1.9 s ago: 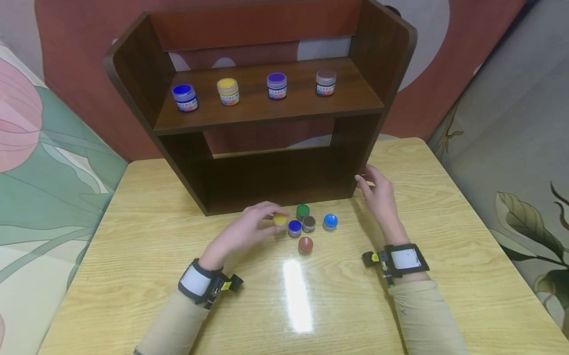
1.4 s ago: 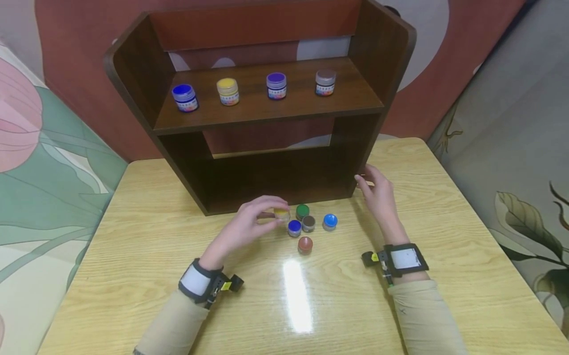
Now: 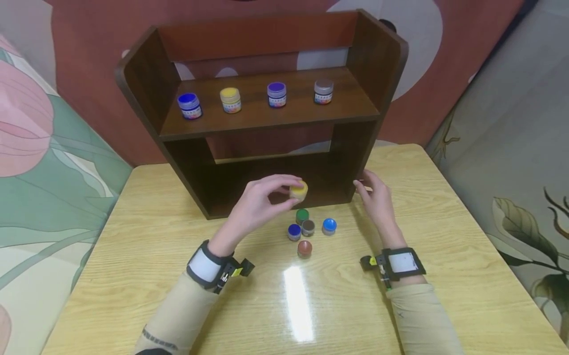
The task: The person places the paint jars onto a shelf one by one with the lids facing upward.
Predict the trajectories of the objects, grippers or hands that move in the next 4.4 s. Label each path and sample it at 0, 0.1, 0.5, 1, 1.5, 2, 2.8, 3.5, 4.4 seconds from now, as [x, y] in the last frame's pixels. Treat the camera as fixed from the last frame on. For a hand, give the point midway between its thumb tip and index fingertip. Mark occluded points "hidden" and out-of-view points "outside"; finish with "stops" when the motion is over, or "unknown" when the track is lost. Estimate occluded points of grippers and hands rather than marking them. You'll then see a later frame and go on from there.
yellow paint jar: [299, 191] [301, 188] [312, 171] [321, 153] [321, 146] [333, 130] [350, 113] [358, 103] [364, 93]
left hand: [303, 196] [305, 192] [318, 176] [326, 158] [327, 152] [338, 135] [357, 115] [366, 102] [368, 95]

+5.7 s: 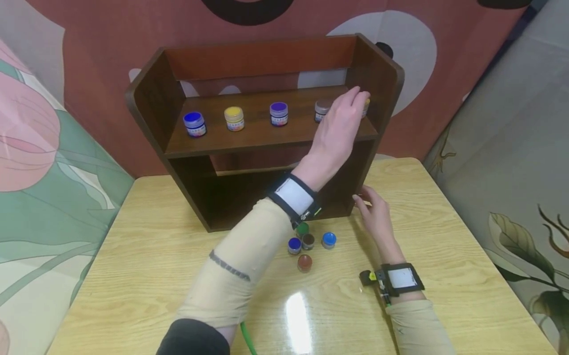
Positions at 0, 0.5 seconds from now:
left hand: [366, 108] [357, 129]

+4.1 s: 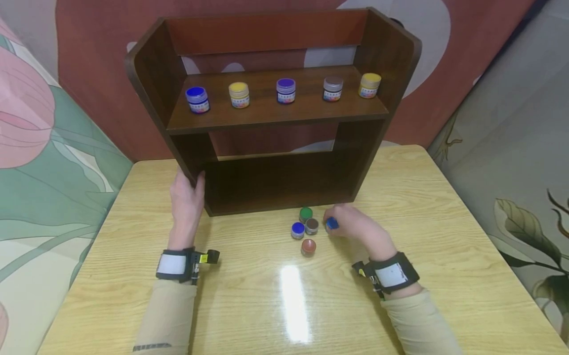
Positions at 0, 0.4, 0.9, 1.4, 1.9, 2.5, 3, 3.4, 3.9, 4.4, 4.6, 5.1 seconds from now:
light blue paint jar: [332, 225] [333, 222] [334, 215] [335, 214] [332, 214] [333, 216] [333, 216] [334, 210] [331, 203] [329, 194] [330, 190] [329, 181]
right hand: [329, 228] [333, 226] [332, 217] [332, 218] [331, 216] [330, 218] [330, 219] [331, 211] [331, 203] [331, 192] [332, 188] [335, 179]

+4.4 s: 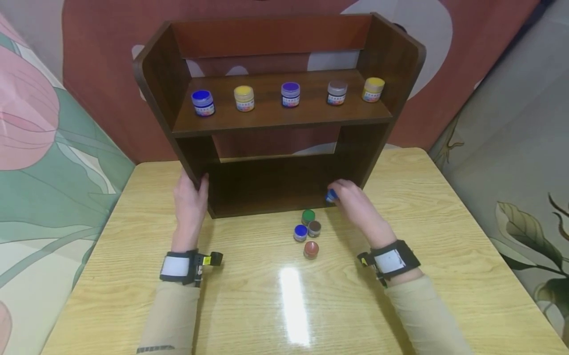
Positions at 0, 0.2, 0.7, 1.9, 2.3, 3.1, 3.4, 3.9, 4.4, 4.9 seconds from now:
light blue paint jar: [332, 196] [333, 192] [331, 183] hidden hidden hidden hidden hidden hidden [339, 173]
right hand: [334, 194] [335, 190] [338, 181] [340, 174] [340, 176] [340, 177] [340, 177] [340, 177] [334, 179] [318, 193]

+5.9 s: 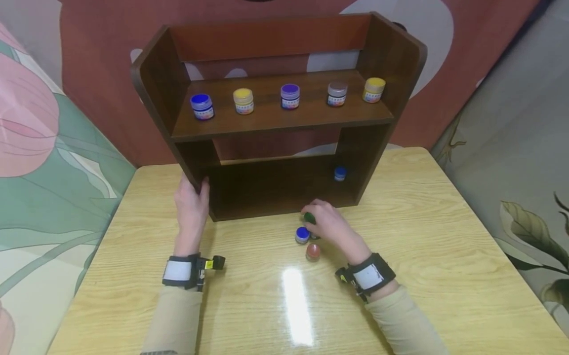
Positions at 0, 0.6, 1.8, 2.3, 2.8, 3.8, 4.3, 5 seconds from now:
green paint jar: [309, 219] [312, 214] [320, 199] [320, 197] [321, 194] [320, 178] [318, 175] [315, 176]
right hand: [305, 220] [310, 212] [322, 200] [322, 196] [323, 193] [320, 177] [319, 171] [315, 174]

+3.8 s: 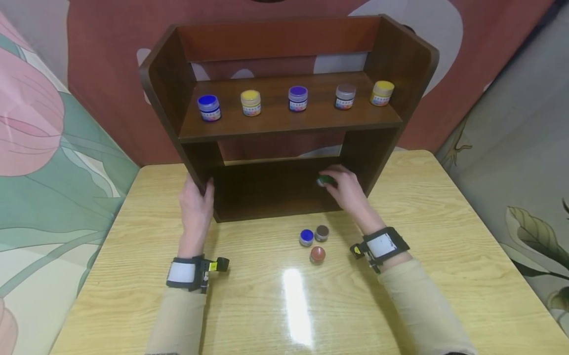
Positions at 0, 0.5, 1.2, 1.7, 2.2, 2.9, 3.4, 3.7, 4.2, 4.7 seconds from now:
right hand: [325, 179] [324, 173] [320, 175] [319, 176] [321, 177] [321, 177] [325, 172] [328, 173] [325, 210] [322, 231]

